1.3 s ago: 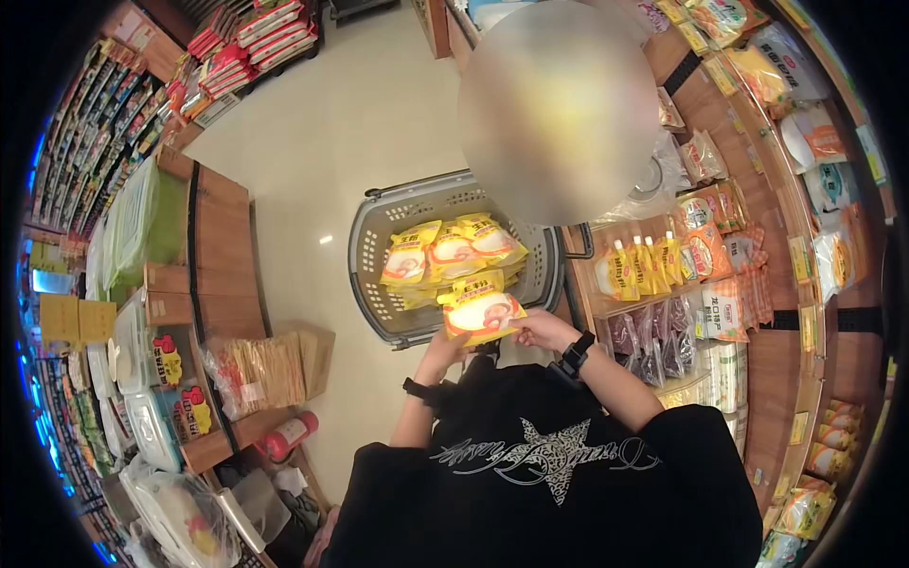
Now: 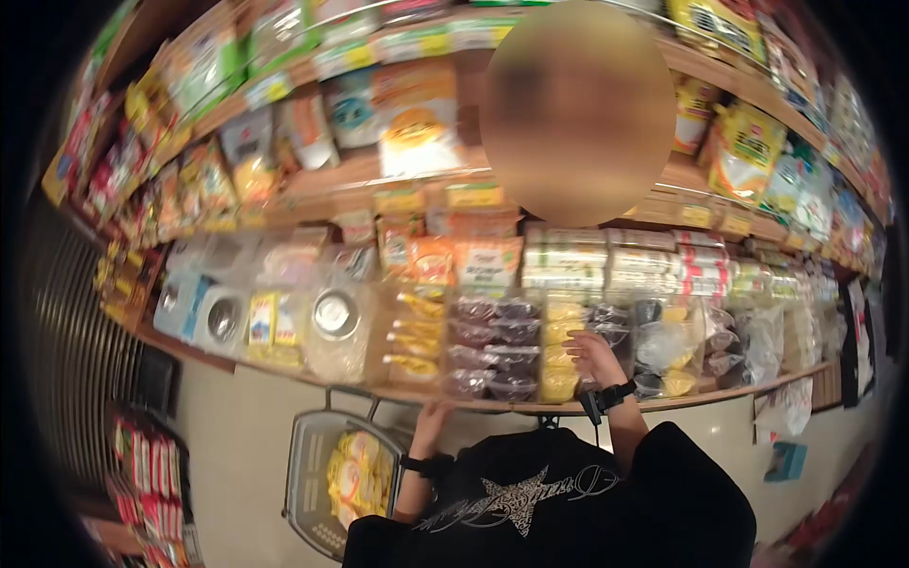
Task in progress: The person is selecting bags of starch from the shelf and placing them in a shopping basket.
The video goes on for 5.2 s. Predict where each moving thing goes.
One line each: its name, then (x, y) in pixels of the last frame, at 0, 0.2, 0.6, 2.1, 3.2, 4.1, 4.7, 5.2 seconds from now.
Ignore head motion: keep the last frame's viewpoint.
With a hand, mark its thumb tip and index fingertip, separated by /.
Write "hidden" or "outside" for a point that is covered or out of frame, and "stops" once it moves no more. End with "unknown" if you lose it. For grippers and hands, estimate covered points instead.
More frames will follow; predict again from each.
yellow starch bags: (690, 116) (690, 116) (690, 116) (640, 124) (370, 478) (335, 484) hidden hidden
left hand: (447, 403)/(450, 396) (534, 355)/(537, 348) (707, 173)/(702, 163) (599, 112)/(610, 125) (384, 492)/(387, 489) (376, 476)/(375, 470) (488, 367)/(492, 360) (696, 195)/(691, 189)
right hand: (579, 337)/(570, 333) (655, 311)/(646, 307) (743, 180)/(731, 170) (670, 142)/(648, 140) (386, 477)/(382, 470) (403, 414)/(401, 414) (605, 330)/(596, 326) (748, 196)/(734, 184)

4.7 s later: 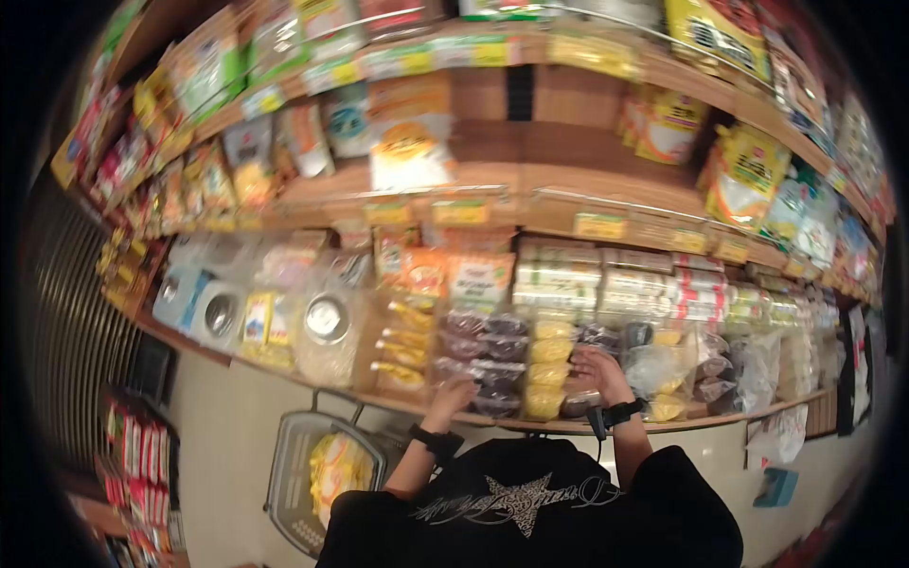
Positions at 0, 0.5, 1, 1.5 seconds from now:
yellow starch bags: (669, 125) (669, 125) (663, 148) (652, 148)
left hand: (468, 383)/(472, 376) (685, 221)/(682, 214) (663, 130)/(660, 124) (657, 145)/(648, 140)
right hand: (589, 353)/(581, 349) (744, 223)/(730, 209) (683, 135)/(680, 136) (674, 131)/(667, 131)

